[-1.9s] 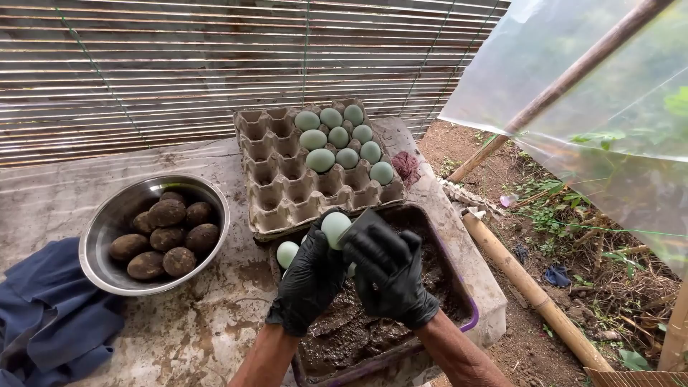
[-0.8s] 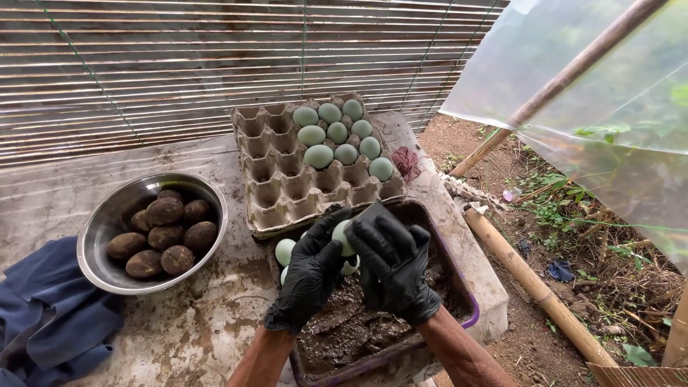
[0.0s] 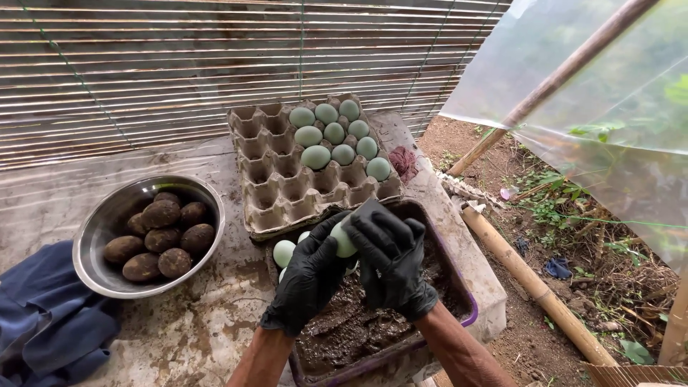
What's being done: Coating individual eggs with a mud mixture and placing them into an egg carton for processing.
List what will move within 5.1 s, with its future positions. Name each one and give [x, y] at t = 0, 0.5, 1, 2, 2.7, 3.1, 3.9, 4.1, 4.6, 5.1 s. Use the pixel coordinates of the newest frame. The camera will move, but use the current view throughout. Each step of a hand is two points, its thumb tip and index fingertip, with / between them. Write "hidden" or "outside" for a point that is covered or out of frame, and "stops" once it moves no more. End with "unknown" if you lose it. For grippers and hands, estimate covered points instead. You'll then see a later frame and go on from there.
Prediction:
pale green duck egg: [344, 239] [342, 239] [338, 243] [332, 229] [326, 228] [329, 225] [340, 236] [329, 229] [339, 242] [334, 234]
dark gray sandpaper piece: [365, 216] [365, 223] [346, 222] [345, 231] [340, 226] [339, 228] [351, 209] [347, 225] [343, 215] [351, 212]
left hand: [335, 240]/[346, 212] [331, 238]/[344, 215] [328, 231]/[340, 213] [325, 220]/[338, 205] [333, 227]/[344, 208] [325, 221]/[338, 206] [332, 230]/[340, 212] [319, 225]/[327, 214] [329, 226]/[336, 211] [321, 226]/[334, 206]
right hand: [365, 253]/[350, 230] [368, 261]/[350, 235] [345, 266]/[334, 236] [357, 258]/[332, 252] [352, 255]/[323, 249] [354, 268]/[318, 253] [374, 245]/[337, 223] [372, 253]/[332, 242] [367, 251]/[332, 229] [374, 249]/[338, 228]

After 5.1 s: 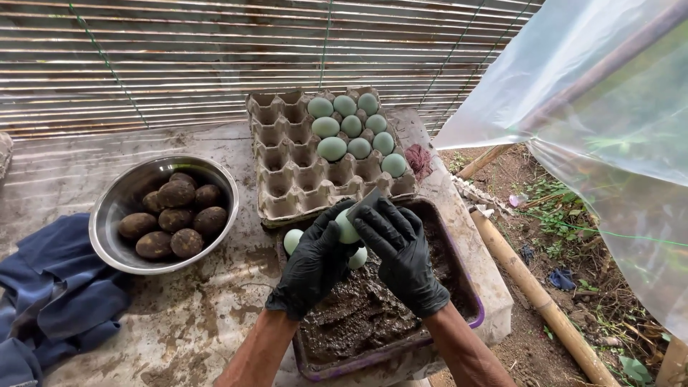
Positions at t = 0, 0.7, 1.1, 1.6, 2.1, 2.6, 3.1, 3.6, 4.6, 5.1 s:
dark gray sandpaper piece: [365, 206] [357, 220] [361, 205] [366, 200] [365, 216] [346, 235] [349, 236] [370, 208] [363, 210] [357, 204]
left hand: [336, 218]/[348, 199] [336, 218]/[348, 206] [342, 222]/[345, 200] [339, 221]/[344, 202] [332, 213]/[343, 202] [334, 212]/[348, 217] [333, 214]/[354, 220] [334, 212]/[357, 215] [349, 226]/[347, 208] [344, 224]/[345, 205]
right hand: [386, 245]/[352, 221] [379, 248]/[345, 243] [392, 239]/[353, 219] [394, 230]/[355, 211] [384, 241]/[352, 233] [368, 265]/[343, 264] [364, 266]/[350, 256] [384, 243]/[356, 226] [383, 242]/[353, 225] [390, 234]/[352, 216]

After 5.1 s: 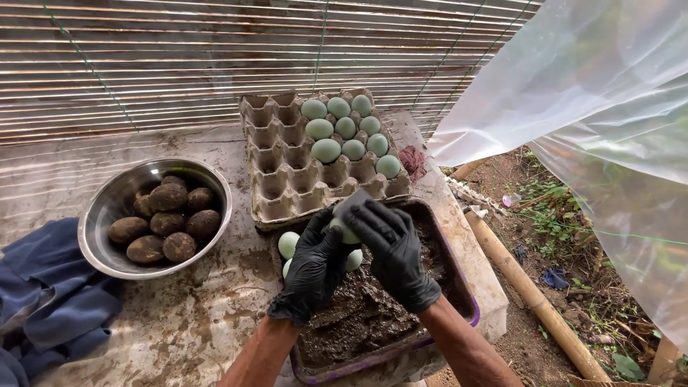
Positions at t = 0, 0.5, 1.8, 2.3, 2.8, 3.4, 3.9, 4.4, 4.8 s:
pale green duck egg: [345, 229] [348, 224] [345, 229] [346, 233] [346, 238] [343, 236] [354, 241] [353, 239] [349, 230]
dark gray sandpaper piece: [353, 205] [358, 202] [363, 203] [374, 213] [368, 217] [363, 216] [357, 204] [361, 208] [366, 222]
left hand: [340, 226]/[340, 207] [341, 226]/[340, 201] [331, 223]/[341, 200] [335, 222]/[348, 206] [343, 224]/[356, 207] [347, 231]/[350, 206] [360, 240]/[357, 220] [351, 237]/[353, 215] [348, 233]/[357, 211]
right hand: [385, 235]/[347, 218] [392, 228]/[353, 212] [386, 235]/[358, 215] [392, 261]/[367, 236] [382, 256]/[360, 250] [388, 256]/[357, 241] [383, 231]/[347, 224] [397, 231]/[354, 218] [390, 252]/[358, 241]

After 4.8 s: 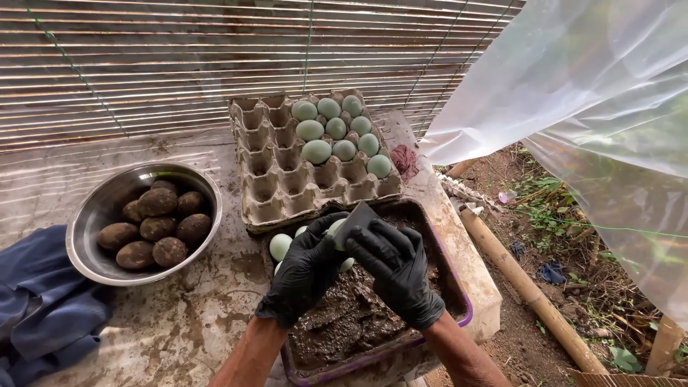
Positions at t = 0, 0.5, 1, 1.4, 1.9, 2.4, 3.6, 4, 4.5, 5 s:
dark gray sandpaper piece: [356, 223] [348, 243] [363, 216] [360, 214] [337, 212] [348, 203] [348, 204] [338, 199] [348, 206] [343, 213]
left hand: [338, 234]/[347, 211] [335, 230]/[346, 216] [339, 232]/[344, 210] [336, 230]/[339, 213] [342, 234]/[345, 216] [331, 230]/[333, 210] [321, 229]/[327, 204] [326, 224]/[335, 207] [322, 220]/[333, 209] [325, 221]/[333, 200]
right hand: [381, 252]/[348, 242] [361, 268]/[348, 259] [380, 252]/[357, 230] [383, 241]/[353, 229] [357, 235]/[331, 228] [381, 226]/[342, 210] [381, 236]/[347, 212] [372, 230]/[336, 209] [368, 238]/[344, 222] [370, 245]/[338, 227]

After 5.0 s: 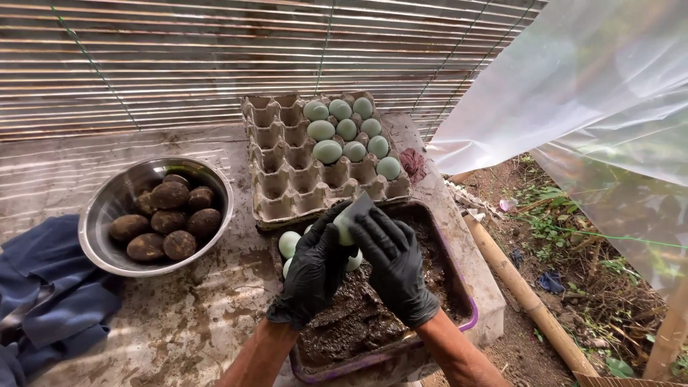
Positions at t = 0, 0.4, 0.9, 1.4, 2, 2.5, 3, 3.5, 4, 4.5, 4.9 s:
pale green duck egg: [344, 230] [348, 231] [354, 233] [359, 234] [344, 226] [356, 234] [346, 229] [352, 233] [355, 232] [336, 231] [336, 217]
left hand: [337, 219]/[345, 199] [352, 238]/[352, 216] [353, 232]/[346, 205] [361, 247]/[337, 195] [358, 234]/[353, 202] [357, 241]/[342, 201] [342, 236]/[342, 211] [348, 228]/[356, 206] [352, 236]/[353, 208] [352, 234]/[342, 208] [339, 216]/[337, 202]
right hand: [381, 244]/[350, 226] [367, 237]/[339, 227] [375, 246]/[340, 235] [388, 219]/[354, 210] [393, 251]/[355, 232] [389, 231]/[348, 210] [387, 246]/[352, 221] [387, 242]/[362, 224] [396, 240]/[370, 217] [387, 251]/[347, 226] [379, 253]/[346, 229]

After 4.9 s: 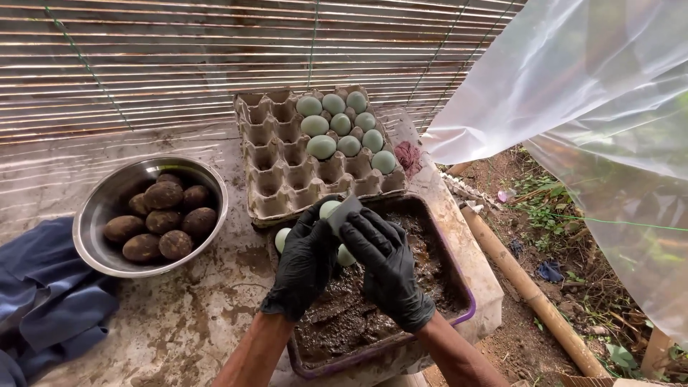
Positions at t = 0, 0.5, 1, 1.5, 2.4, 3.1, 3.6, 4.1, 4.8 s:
pale green duck egg: [331, 213] [322, 211] [312, 210] [352, 219] [371, 222] [365, 221] stops
dark gray sandpaper piece: [345, 213] [338, 212] [388, 165] [388, 187] [406, 177] [412, 164] [387, 186] [386, 193] [434, 157]
left hand: [334, 211]/[332, 197] [346, 225]/[350, 206] [311, 208]/[300, 183] [359, 223]/[350, 196] [389, 225]/[384, 204] [378, 220]/[370, 196] [362, 185]/[361, 189] [362, 181]/[360, 182] [322, 139]/[317, 132]
right hand: [374, 248]/[341, 225] [369, 247]/[333, 228] [412, 183]/[401, 158] [415, 199]/[396, 176] [413, 175]/[416, 159] [414, 177]/[422, 169] [413, 172]/[402, 155] [416, 171]/[389, 165] [434, 160]/[437, 143]

